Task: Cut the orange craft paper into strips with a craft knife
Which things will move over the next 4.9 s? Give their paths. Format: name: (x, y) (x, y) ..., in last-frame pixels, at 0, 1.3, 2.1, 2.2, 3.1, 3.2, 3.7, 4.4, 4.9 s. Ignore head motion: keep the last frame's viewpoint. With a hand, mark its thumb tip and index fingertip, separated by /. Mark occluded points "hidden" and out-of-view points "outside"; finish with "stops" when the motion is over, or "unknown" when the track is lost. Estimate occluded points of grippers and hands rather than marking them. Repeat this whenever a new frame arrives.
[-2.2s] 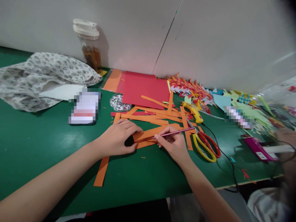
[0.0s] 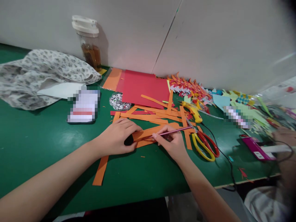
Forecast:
left hand: (134, 142)/(141, 133) (134, 142)/(141, 133) (135, 139)/(140, 135) (135, 138)/(136, 137) (134, 148)/(139, 143) (133, 147)/(138, 143) (132, 145)/(133, 144) stops
right hand: (152, 134)/(158, 138) (150, 134)/(156, 139) (156, 130)/(161, 135) (156, 130)/(161, 135) (152, 134)/(154, 138) (150, 134)/(153, 138) (149, 134)/(153, 138) (153, 131)/(157, 136) (151, 132)/(156, 137)

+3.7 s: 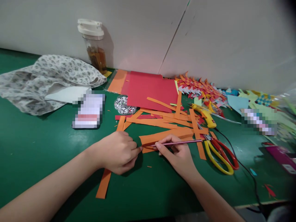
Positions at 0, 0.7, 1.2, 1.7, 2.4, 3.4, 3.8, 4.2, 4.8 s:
left hand: (138, 154)/(139, 153) (138, 155)/(138, 153) (138, 155)/(139, 153) (138, 155)/(138, 154) (138, 155)/(137, 154) (137, 161)/(147, 153) stops
right hand: (156, 143)/(160, 147) (160, 140)/(165, 145) stops

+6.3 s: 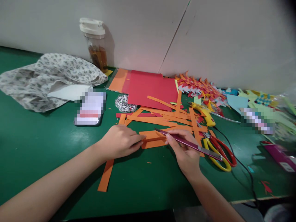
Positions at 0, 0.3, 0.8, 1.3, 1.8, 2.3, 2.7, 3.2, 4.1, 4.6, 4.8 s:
pink metal craft knife: (189, 144) (187, 144) (186, 144) (187, 144) (195, 144) (193, 144) (183, 143) (179, 144) (178, 143) (176, 141) (176, 141)
left hand: (142, 141)/(142, 139) (142, 143)/(143, 143) (143, 151)/(143, 148) (143, 149)/(144, 147) (144, 145)/(139, 143) (143, 157)/(137, 156) (141, 157)/(143, 155) stops
right hand: (168, 136)/(168, 134) (166, 136)/(166, 135) (166, 136)/(165, 137) (167, 136)/(167, 136) (173, 137)/(174, 139) (172, 140)/(175, 147) (163, 141)/(166, 147) (160, 143)/(162, 148) stops

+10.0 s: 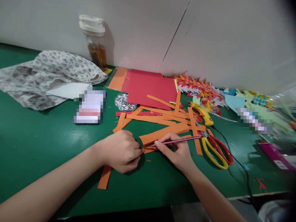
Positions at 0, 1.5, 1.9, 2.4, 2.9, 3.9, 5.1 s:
pink metal craft knife: (175, 141) (176, 141) (177, 141) (176, 142) (176, 142) (182, 141) (174, 141)
left hand: (140, 156)/(141, 155) (141, 156)/(141, 155) (140, 156)/(141, 155) (141, 157)/(143, 154) (140, 157)/(146, 152) (142, 142)/(134, 143) (144, 160)/(143, 153)
right hand: (156, 141)/(161, 147) (156, 141)/(161, 147) (159, 140)/(163, 146) (157, 141)/(161, 147) (157, 142)/(161, 146) (163, 139)/(166, 145) (155, 141)/(158, 145)

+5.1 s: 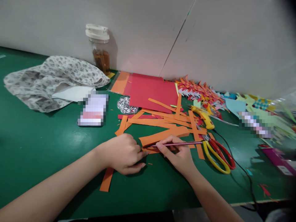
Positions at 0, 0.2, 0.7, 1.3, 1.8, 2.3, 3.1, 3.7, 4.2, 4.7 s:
pink metal craft knife: (176, 144) (174, 146) (195, 147) (237, 169) (185, 138) (185, 141) (185, 132) (218, 139) (193, 150) (185, 143)
folded orange craft paper: (164, 136) (164, 136) (168, 132) (168, 132) (164, 131) (163, 132) (153, 103) (164, 136) (157, 143) (163, 137)
orange paper strip: hidden hidden (164, 147) (171, 147) (160, 121) stops
orange paper strip: hidden hidden hidden hidden hidden hidden (180, 112) (186, 124) stops
left hand: (146, 163)/(145, 156) (146, 163)/(144, 155) (145, 159)/(148, 152) (145, 152)/(145, 148) (143, 135)/(150, 131) (144, 133)/(150, 130) (129, 113)/(132, 111) (142, 135)/(150, 139) (141, 135)/(147, 135) (144, 139)/(147, 139)
right hand: (157, 144)/(160, 148) (156, 145)/(158, 148) (171, 140)/(172, 144) (208, 146)/(200, 143) (175, 131)/(176, 133) (169, 138)/(175, 135) (174, 127)/(174, 121) (205, 124)/(196, 115) (174, 143)/(166, 144) (173, 142)/(169, 145)

